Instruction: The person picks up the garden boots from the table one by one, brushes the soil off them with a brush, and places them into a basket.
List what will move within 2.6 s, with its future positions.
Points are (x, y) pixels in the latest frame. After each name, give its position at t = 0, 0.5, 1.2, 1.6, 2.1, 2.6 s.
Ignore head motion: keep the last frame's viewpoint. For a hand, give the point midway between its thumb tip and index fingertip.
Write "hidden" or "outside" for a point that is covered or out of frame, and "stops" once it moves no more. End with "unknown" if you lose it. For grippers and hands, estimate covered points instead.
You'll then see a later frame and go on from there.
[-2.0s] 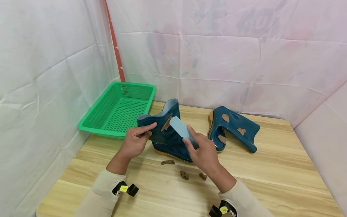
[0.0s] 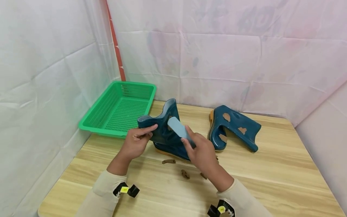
teal rubber garden boot: (166, 133) (167, 133) (171, 131) (171, 130) stops
light blue brush: (182, 132) (188, 130) (205, 139) (209, 148) (213, 153) (203, 159)
left hand: (157, 130) (156, 131) (161, 128) (161, 123) stops
right hand: (187, 134) (194, 133) (211, 144) (216, 151) (219, 155) (209, 161)

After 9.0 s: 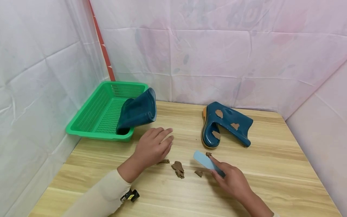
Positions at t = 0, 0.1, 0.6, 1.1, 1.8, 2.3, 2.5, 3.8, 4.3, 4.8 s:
teal rubber garden boot: (223, 121) (223, 121) (223, 121) (223, 121) (223, 121) (217, 123) (212, 124) (210, 121) (204, 116) (196, 116)
light blue brush: (208, 163) (209, 164) (214, 167) (217, 168) stops
left hand: (176, 141) (181, 140) (202, 136) (214, 136) (216, 134) (204, 129) (196, 128) (215, 125) (213, 108) (203, 104)
right hand: (214, 166) (215, 167) (221, 170) (224, 171) stops

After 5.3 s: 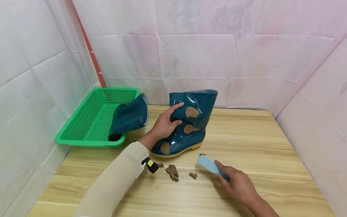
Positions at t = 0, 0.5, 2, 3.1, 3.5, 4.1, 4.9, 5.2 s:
light blue brush: (213, 168) (212, 164) (179, 156) (177, 160) (179, 155) (179, 161) (180, 158) (176, 156)
left hand: (186, 111) (183, 116) (184, 119) stops
right hand: (220, 171) (219, 167) (185, 158) (183, 162) (185, 157) (185, 162) (185, 160) (183, 157)

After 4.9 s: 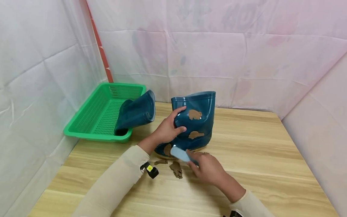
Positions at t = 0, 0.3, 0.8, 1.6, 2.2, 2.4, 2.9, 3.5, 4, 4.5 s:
light blue brush: (184, 156) (181, 154) (185, 146) (179, 149) (180, 150) (178, 152) (181, 150) (178, 164) (186, 155) (204, 139)
right hand: (190, 158) (187, 155) (190, 151) (185, 151) (185, 154) (184, 154) (186, 153) (184, 166) (192, 157) (210, 143)

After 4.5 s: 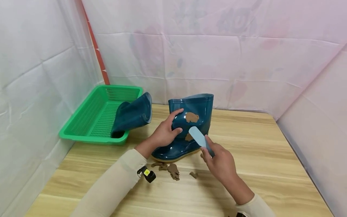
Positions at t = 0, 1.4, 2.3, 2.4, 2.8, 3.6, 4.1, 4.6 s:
light blue brush: (201, 140) (198, 145) (197, 150) (197, 150) (196, 147) (206, 143) (203, 144) (199, 144)
right hand: (208, 145) (206, 147) (204, 152) (204, 152) (204, 150) (213, 147) (210, 148) (207, 148)

